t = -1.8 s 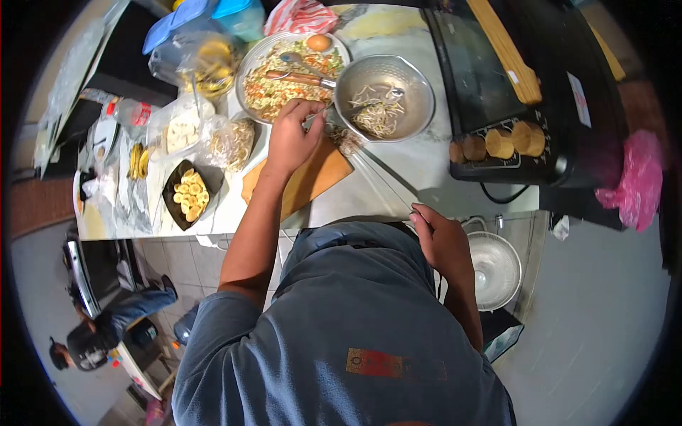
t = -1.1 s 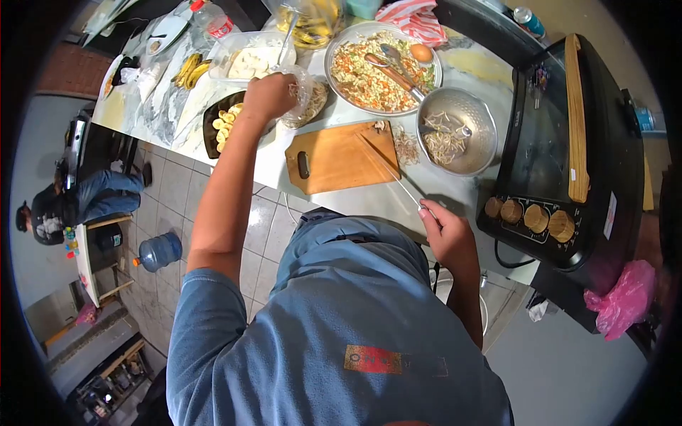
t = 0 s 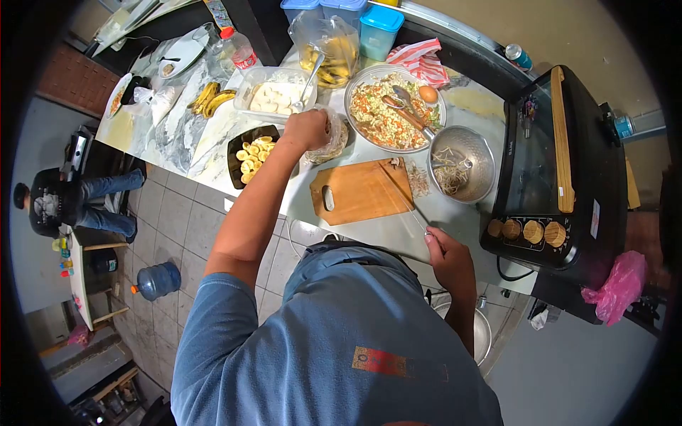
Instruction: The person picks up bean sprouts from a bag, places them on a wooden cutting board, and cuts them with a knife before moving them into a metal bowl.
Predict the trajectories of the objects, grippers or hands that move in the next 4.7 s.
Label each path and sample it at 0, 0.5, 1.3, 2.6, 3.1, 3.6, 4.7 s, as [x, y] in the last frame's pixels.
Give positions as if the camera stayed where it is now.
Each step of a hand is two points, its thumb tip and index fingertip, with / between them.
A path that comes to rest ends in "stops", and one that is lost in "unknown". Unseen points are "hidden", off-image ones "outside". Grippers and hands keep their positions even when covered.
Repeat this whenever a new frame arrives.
handful of bean sprouts: hidden hidden [323, 125] [325, 132] [311, 105] [317, 136] [327, 183]
left hand: [321, 136]/[319, 126] [321, 135]/[321, 122] [321, 131]/[321, 123] [320, 136]/[320, 127] [318, 114]/[313, 105] [309, 142]/[308, 135] [326, 192]/[324, 174]

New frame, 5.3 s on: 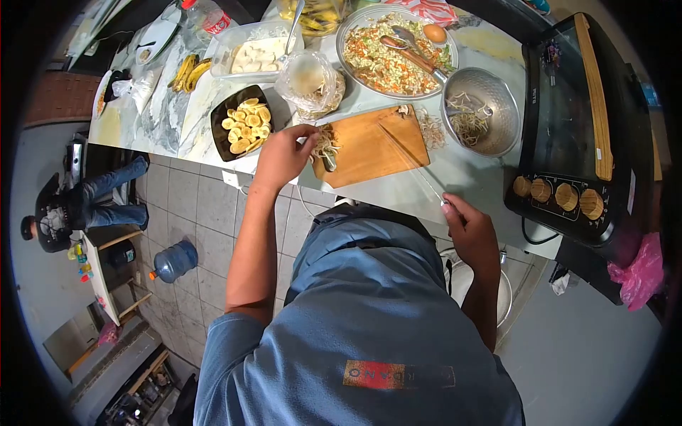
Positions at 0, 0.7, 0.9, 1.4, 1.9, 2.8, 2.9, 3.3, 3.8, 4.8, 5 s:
long kitchen knife: [420, 171] [417, 172] [419, 172] [426, 176] [432, 172] [441, 179] [438, 179] [424, 181] [421, 185] stops
left hand: [315, 141]/[313, 133] [317, 147]/[313, 138] [312, 147]/[311, 139] [311, 138]/[308, 132] [309, 138]/[305, 129] [377, 138]/[373, 132] [376, 141]/[371, 133] [374, 140]/[369, 135] [373, 139]/[364, 141] stops
right hand: [444, 207]/[445, 197] [445, 207]/[446, 198] [447, 208]/[448, 200] [453, 211]/[454, 202] [461, 206]/[461, 195] [467, 212]/[467, 201] [464, 213]/[462, 205] [450, 215]/[448, 204] [446, 220]/[444, 211] [441, 218]/[440, 211] [440, 216]/[440, 207]

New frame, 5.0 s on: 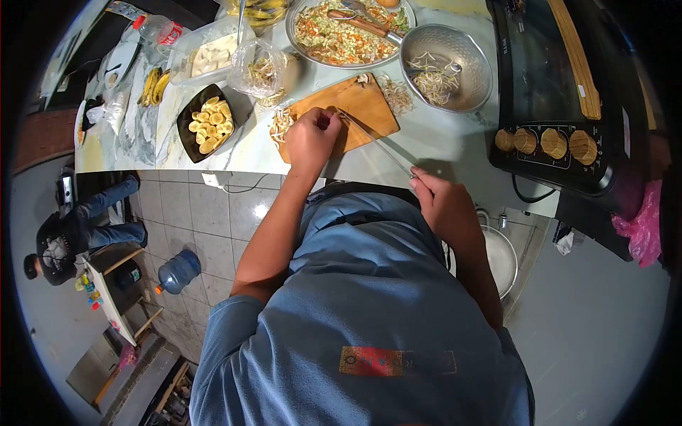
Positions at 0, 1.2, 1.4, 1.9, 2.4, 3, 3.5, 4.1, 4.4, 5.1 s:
long kitchen knife: [385, 150] [435, 159] [419, 147] [385, 136] [382, 137] [383, 134] [392, 142] [383, 140] [381, 140] [430, 148]
single bean sprout: [343, 117] [418, 68] hidden hidden hidden hidden hidden hidden hidden hidden
single bean sprout: hidden hidden hidden hidden hidden hidden [334, 111] [333, 111] [334, 109] [379, 79]
left hand: [336, 116]/[327, 120] [407, 71]/[403, 64] [371, 77]/[363, 75] [283, 127]/[277, 117] [281, 125]/[278, 121] [279, 122]/[276, 115] [331, 112]/[328, 109] [328, 114]/[326, 111] [329, 113]/[327, 110] [370, 79]/[368, 75]
right hand: [414, 181]/[414, 172] [458, 196]/[457, 185] [447, 184]/[444, 175] [423, 162]/[421, 154] [420, 163]/[419, 154] [421, 161]/[418, 148] [428, 174]/[424, 164] [420, 175]/[418, 167] [413, 173]/[415, 164] [453, 184]/[454, 177]

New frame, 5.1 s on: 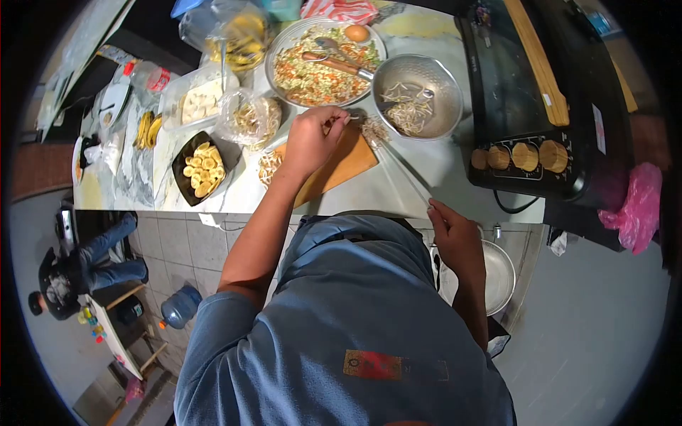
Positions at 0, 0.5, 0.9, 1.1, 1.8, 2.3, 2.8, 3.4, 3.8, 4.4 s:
long kitchen knife: [406, 179] [411, 185] [379, 175] [368, 173] [368, 174] [364, 176] [373, 174] [388, 175] [380, 173] [370, 171]
single bean sprout: [353, 118] [388, 100] hidden hidden hidden hidden hidden hidden hidden hidden
single bean sprout: hidden hidden hidden hidden hidden [264, 158] [299, 153] [328, 150] stops
left hand: [344, 120]/[343, 116] [379, 101]/[372, 99] [281, 144]/[279, 141] [268, 163]/[265, 160] [264, 158]/[259, 154] [258, 158]/[256, 156] [292, 153]/[292, 145] [322, 152]/[321, 140] [320, 159]/[316, 145] [318, 155]/[314, 151]
right hand: [431, 210]/[432, 202] [432, 220]/[431, 210] [410, 203]/[409, 194] [402, 197]/[402, 187] [402, 200]/[401, 190] [398, 199]/[397, 190] [405, 201]/[405, 192] [416, 203]/[415, 193] [411, 202]/[410, 193] [405, 195]/[405, 184]

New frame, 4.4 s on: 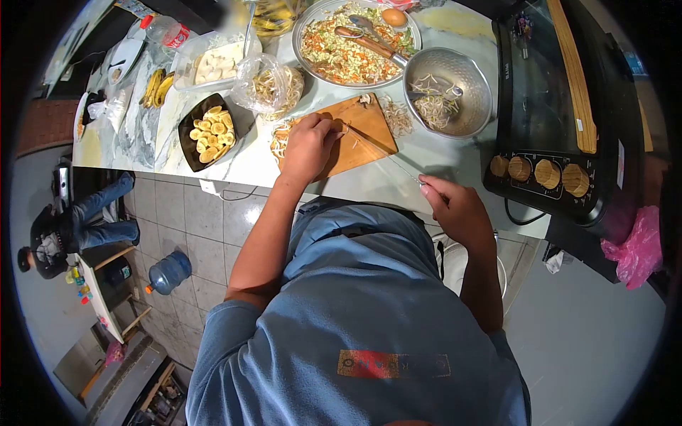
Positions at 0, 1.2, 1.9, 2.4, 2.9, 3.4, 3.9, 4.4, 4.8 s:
long kitchen knife: [391, 160] [423, 159] [429, 172] [427, 164] [432, 165] [439, 173] [421, 167] [396, 167] [387, 177]
single bean sprout: [345, 130] [347, 116] [397, 98] hidden hidden hidden hidden hidden hidden
single bean sprout: [356, 145] [356, 145] hidden hidden [361, 145] [442, 87] hidden hidden hidden
left hand: [338, 135]/[333, 129] [341, 119]/[332, 114] [398, 101]/[394, 94] [352, 146]/[359, 138] [351, 144]/[352, 139] [424, 94]/[420, 80] [281, 122]/[276, 121] [286, 137]/[287, 126] [282, 131]/[282, 126]
right hand: [425, 190]/[424, 178] [445, 195]/[445, 184] [451, 210]/[451, 199] [452, 199]/[452, 188] [457, 201]/[456, 188] [466, 211]/[463, 198] [456, 199]/[452, 186] [433, 198]/[430, 183] [421, 211]/[420, 196]

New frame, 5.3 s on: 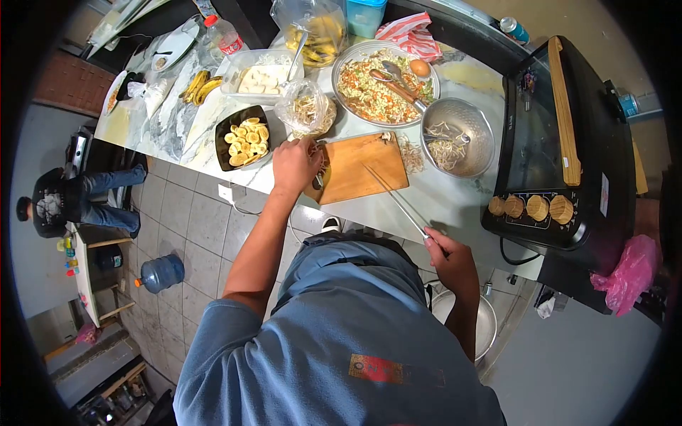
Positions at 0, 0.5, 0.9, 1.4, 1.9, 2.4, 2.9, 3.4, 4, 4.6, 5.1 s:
long kitchen knife: [402, 209] [410, 211] [417, 209] [401, 195] [394, 190] [394, 183] [428, 198] [437, 214] [423, 197] [421, 186] [401, 189]
single bean sprout: hidden [315, 149] [350, 153] [358, 157] [355, 158] [354, 157] [368, 147] [445, 136] hidden hidden hidden
left hand: [318, 154]/[311, 148] [310, 151]/[308, 148] [341, 159]/[338, 155] [352, 166]/[347, 163] [352, 167]/[347, 164] [350, 165]/[345, 163] [362, 154]/[359, 152] [433, 136]/[430, 131] [353, 166]/[355, 156] [350, 156]/[346, 153] [349, 170]/[344, 166]
right hand: [427, 241]/[427, 229] [436, 243]/[435, 231] [441, 238]/[439, 226] [425, 226]/[423, 219] [416, 221]/[415, 214] [415, 212]/[416, 206] [445, 230]/[445, 227] [450, 251]/[449, 246] [443, 227]/[442, 220] [447, 215]/[445, 208] [432, 212]/[429, 203]

